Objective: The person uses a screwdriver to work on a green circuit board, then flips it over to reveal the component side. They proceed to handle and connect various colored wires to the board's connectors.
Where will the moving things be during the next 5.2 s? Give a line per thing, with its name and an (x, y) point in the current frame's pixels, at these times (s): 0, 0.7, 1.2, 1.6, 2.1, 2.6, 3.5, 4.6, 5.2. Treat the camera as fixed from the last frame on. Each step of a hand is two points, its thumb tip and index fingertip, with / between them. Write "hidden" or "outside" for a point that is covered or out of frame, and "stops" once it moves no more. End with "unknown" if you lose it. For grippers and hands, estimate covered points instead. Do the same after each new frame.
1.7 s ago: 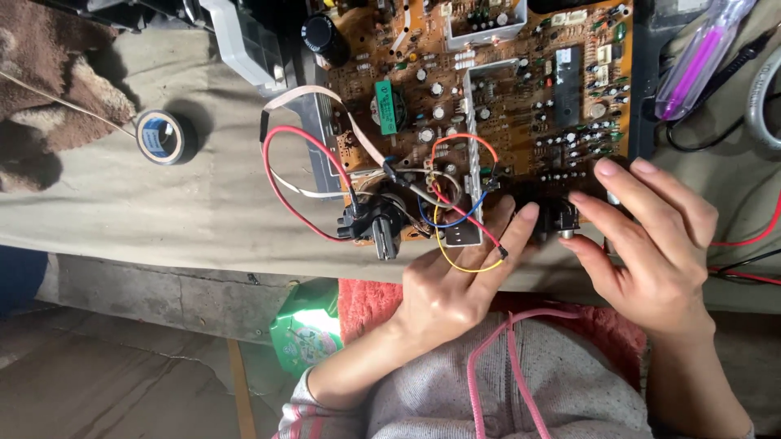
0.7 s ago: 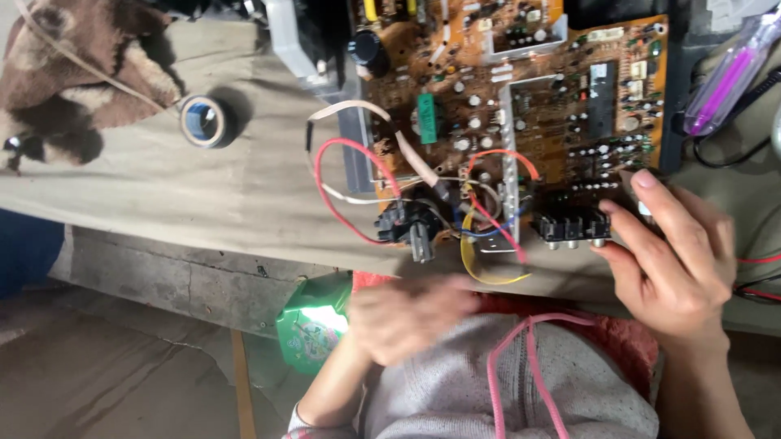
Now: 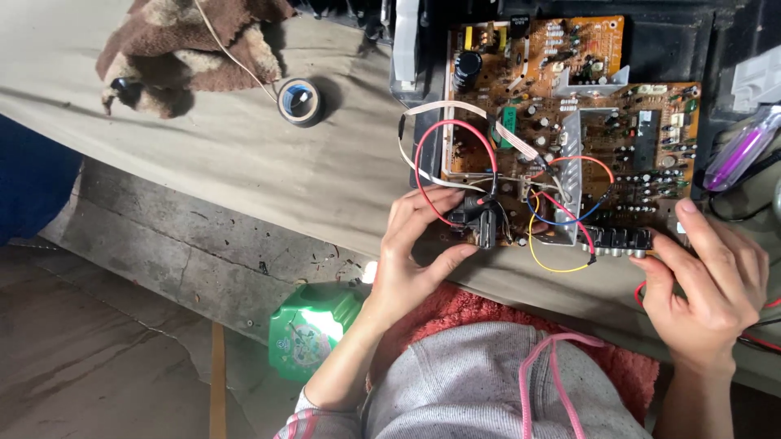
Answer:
thick red wire loop: (430, 141) (425, 152) (413, 178) (447, 276) (452, 272) (415, 258) (419, 200) stops
white ribbon cable loop: (406, 117) (406, 117) (406, 117) (406, 117) (406, 117) (402, 126) (411, 122) (427, 114) (457, 195)
orange and blue wire loop: (608, 183) (608, 183) (608, 183) (608, 183) (608, 183) (556, 192) (579, 204) hidden (595, 205)
red and yellow wire loop: (589, 259) (589, 259) (589, 259) (589, 259) (589, 259) (589, 259) (589, 259) hidden (607, 263)
left hand: (473, 248)/(459, 199) (426, 193)/(425, 162) (414, 203)/(403, 186) (421, 257)/(422, 254) (455, 293)/(449, 295) (387, 251)/(384, 256) (581, 260)/(585, 226) (594, 220)/(607, 190) (585, 154)/(593, 142)
right hand: (642, 256)/(650, 236) (657, 266)/(666, 235) (664, 264)/(668, 236) (655, 270)/(653, 244) (553, 246)/(571, 217) (570, 196)/(577, 189) (604, 198)/(614, 174) (583, 277)/(603, 242) (622, 221)/(632, 217)

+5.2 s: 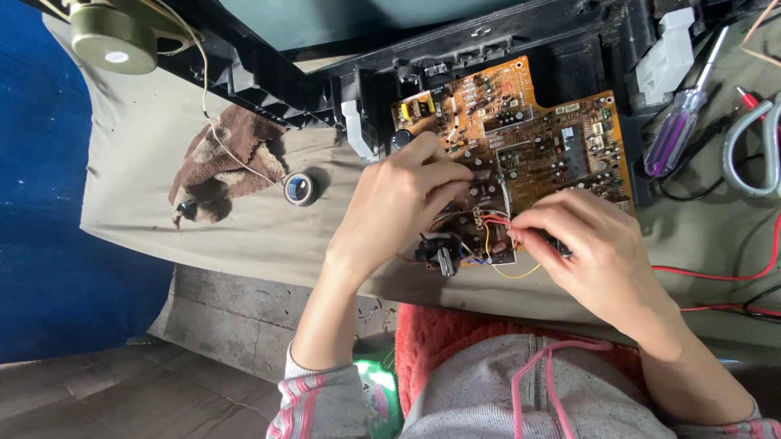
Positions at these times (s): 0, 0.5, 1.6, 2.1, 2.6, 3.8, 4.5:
white ribbon cable loop: (430, 232) (434, 167) (325, 267) (335, 329) (306, 375) (310, 332) (321, 295)
red and yellow wire loop: (527, 263) (513, 259) (503, 272) stops
left hand: (461, 186)/(465, 176) (443, 175)/(442, 159) (283, 273)/(284, 276) (316, 327)/(324, 322) (311, 358)/(318, 358) (283, 345)/(253, 313) (311, 313)/(312, 303)
right hand: (515, 228)/(518, 223) (512, 253)/(511, 236) (485, 231)/(490, 236) (445, 264)/(464, 231) (338, 336)/(325, 326) (360, 299)/(339, 298) (357, 288)/(364, 290)

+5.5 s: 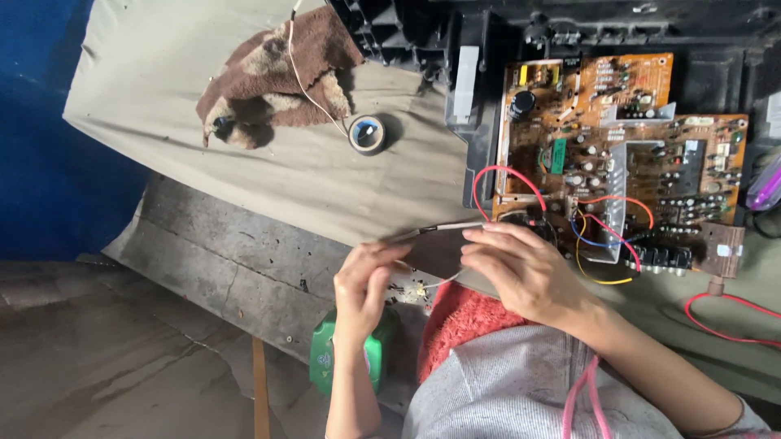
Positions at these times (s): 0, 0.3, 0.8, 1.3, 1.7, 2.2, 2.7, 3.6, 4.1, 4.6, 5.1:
thick red wire loop: (483, 176) (483, 176) (483, 176) (483, 176) (483, 176) (488, 181) (507, 247) (542, 298) (491, 238) (490, 216) (486, 199)
white ribbon cable loop: (421, 234) (385, 265) (393, 257) (438, 272) (449, 186) stops
left hand: (390, 263)/(408, 255) (337, 282)/(334, 254) (347, 256)/(350, 255) (407, 289)/(405, 280) (337, 291)/(346, 275) (527, 261)/(562, 213) (513, 265)/(536, 256) (525, 328)/(542, 313) (488, 271)/(486, 286) (551, 239)/(550, 231) (540, 229)/(536, 224)
right hand: (478, 257)/(458, 259) (495, 283)/(469, 282) (546, 260)/(540, 239) (525, 261)/(513, 254) (521, 261)/(509, 252) (530, 268)/(526, 250) (531, 267)/(554, 242) (526, 269)/(552, 232) (537, 270)/(553, 234) (561, 256)/(552, 240) (543, 265)/(548, 236)

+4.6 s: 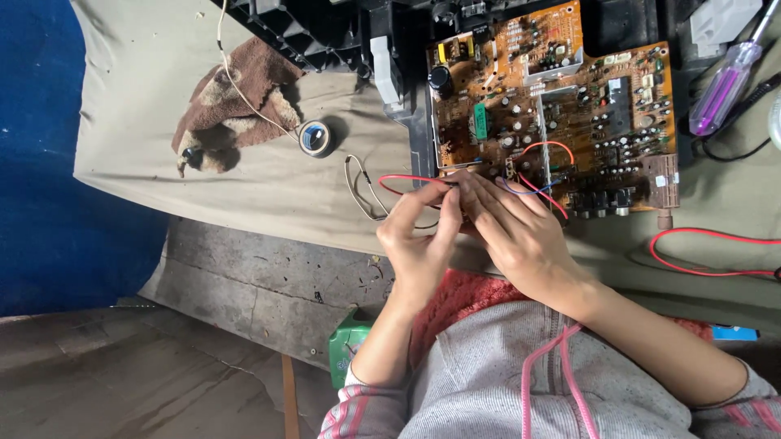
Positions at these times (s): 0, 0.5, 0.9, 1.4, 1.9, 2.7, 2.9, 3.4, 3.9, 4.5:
thick red wire loop: (394, 180) (393, 167) (393, 179) (390, 175) (389, 171) (395, 158) stops
orange and blue wire loop: (567, 156) (567, 156) (567, 156) (567, 156) (567, 156) (567, 156) (539, 148) (553, 130) (549, 131) (546, 126)
left hand: (456, 193)/(451, 185) (450, 186)/(447, 182) (458, 194)/(452, 187) (460, 194)/(447, 195) (450, 189)/(439, 188) (437, 186)/(425, 202) (440, 188)/(426, 197) (444, 186)/(430, 192) (507, 195)/(491, 182) (513, 157)/(505, 150)
right hand: (474, 208)/(456, 193) (469, 222)/(456, 191) (464, 223)/(455, 186) (456, 227)/(449, 184) (450, 229)/(445, 184) (555, 166)/(541, 157) (547, 151)/(535, 154) (541, 124)/(535, 114) (539, 126)/(534, 120) (549, 117)/(547, 121)

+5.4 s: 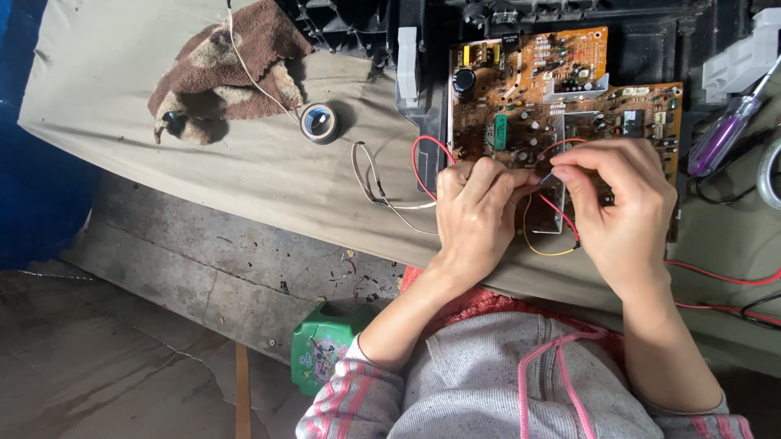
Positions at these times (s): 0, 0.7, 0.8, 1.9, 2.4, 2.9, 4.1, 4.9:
orange and blue wire loop: (553, 161) (553, 166) (554, 166) (588, 145) (515, 201) (512, 217) (500, 170) (536, 198)
left hand: (523, 178)/(532, 175) (543, 180)/(535, 179) (540, 180)/(534, 179) (451, 238)/(474, 253) (526, 225)/(506, 200) (515, 228)/(513, 221) (488, 169)/(470, 204) (535, 226)/(536, 216)
right hand: (561, 158)/(559, 161) (559, 163)/(563, 168) (561, 163)/(563, 170) (581, 167)/(627, 126) (519, 229)/(528, 177) (534, 217)/(511, 208) (575, 217)/(596, 224) (576, 219)/(577, 242)

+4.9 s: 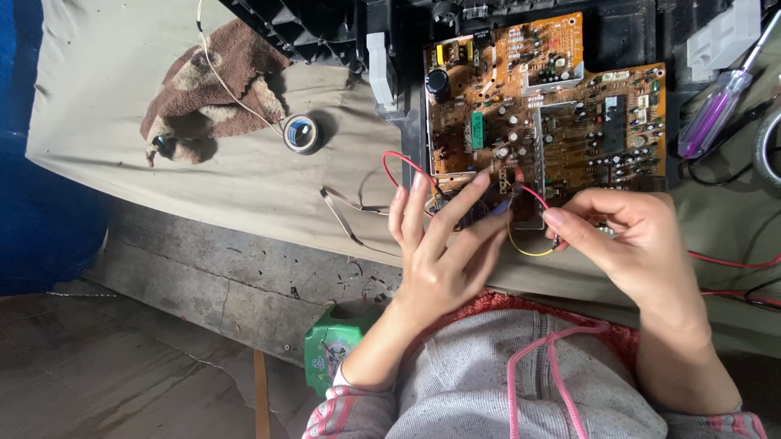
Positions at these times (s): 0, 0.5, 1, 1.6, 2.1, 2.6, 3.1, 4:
orange and blue wire loop: (509, 195) (530, 187) (530, 187) (525, 172) (479, 153) (465, 138) (486, 154) (479, 172)
red and yellow wire loop: (552, 237) (524, 238) (518, 230) (507, 199) (474, 180) (470, 171) (486, 170) (493, 172)
left hand: (505, 225)/(505, 215) (514, 246)/(502, 247) (508, 242)/(494, 246) (498, 204)/(487, 197) (453, 169)/(446, 172) (448, 171)/(461, 150) (481, 176)/(478, 146) (484, 174)/(462, 188)
right hand: (548, 215)/(551, 238) (535, 227)/(530, 229) (528, 232)/(530, 225) (526, 208)/(525, 210) (541, 198)/(540, 197) (477, 243)/(498, 169) (480, 228)/(487, 178) (540, 218)/(529, 188)

